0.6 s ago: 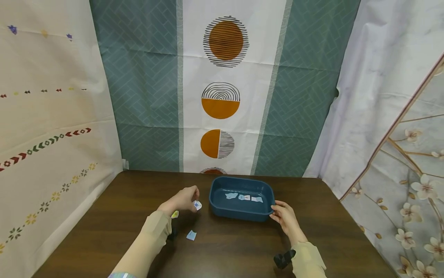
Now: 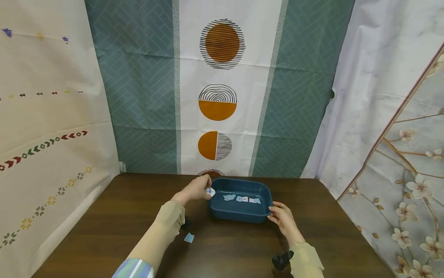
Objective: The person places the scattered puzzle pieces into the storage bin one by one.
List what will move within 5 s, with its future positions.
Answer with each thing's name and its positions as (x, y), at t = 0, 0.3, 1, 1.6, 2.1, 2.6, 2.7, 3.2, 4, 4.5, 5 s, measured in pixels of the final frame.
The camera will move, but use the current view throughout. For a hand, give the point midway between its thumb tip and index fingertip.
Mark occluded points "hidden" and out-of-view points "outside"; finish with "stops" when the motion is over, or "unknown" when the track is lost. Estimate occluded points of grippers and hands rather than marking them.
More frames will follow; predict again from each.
round white puzzle piece: (211, 192) (224, 190) (244, 196) (255, 202) (255, 206) (254, 208) stops
left hand: (208, 193) (222, 192) (243, 197) (253, 203) (253, 207) (252, 209) (252, 209) (253, 207) (247, 197) (237, 193) (221, 192)

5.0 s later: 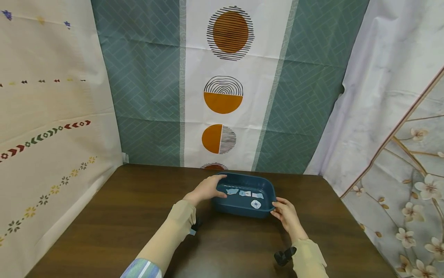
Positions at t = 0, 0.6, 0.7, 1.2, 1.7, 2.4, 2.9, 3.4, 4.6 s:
yellow puzzle piece: (175, 209) (175, 209) (175, 209) (175, 209) (177, 208) (177, 209) (182, 208) (193, 196) (230, 180)
left hand: (225, 186) (206, 189) (203, 189) (185, 203) (177, 210) (174, 212) (180, 211) (191, 198) (229, 182)

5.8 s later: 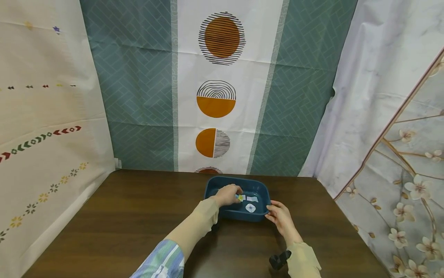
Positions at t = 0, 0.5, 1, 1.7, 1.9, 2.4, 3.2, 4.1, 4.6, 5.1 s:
left hand: (240, 199) (239, 204) (239, 205) (238, 202) (237, 200) (230, 195) (211, 194) (192, 223) (186, 232) (186, 232)

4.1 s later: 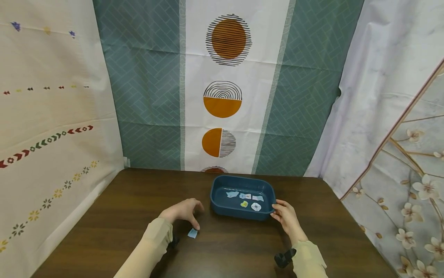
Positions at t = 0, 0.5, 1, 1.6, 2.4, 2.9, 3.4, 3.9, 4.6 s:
light blue square puzzle piece: (193, 233) (193, 233) (197, 228) (196, 226) (197, 226) (199, 215) (206, 199) (220, 190) (232, 192)
left hand: (198, 221) (193, 229) (193, 229) (194, 227) (193, 228) (195, 218) (202, 201) (218, 191) (230, 192)

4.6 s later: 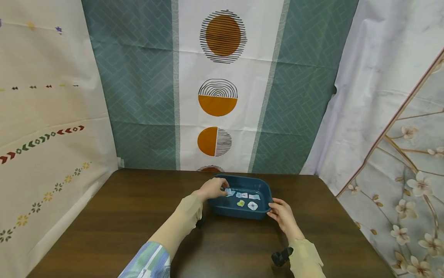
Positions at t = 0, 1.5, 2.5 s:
light blue square puzzle piece: (228, 192) (232, 202) (232, 203)
left hand: (226, 192) (231, 202) (231, 199)

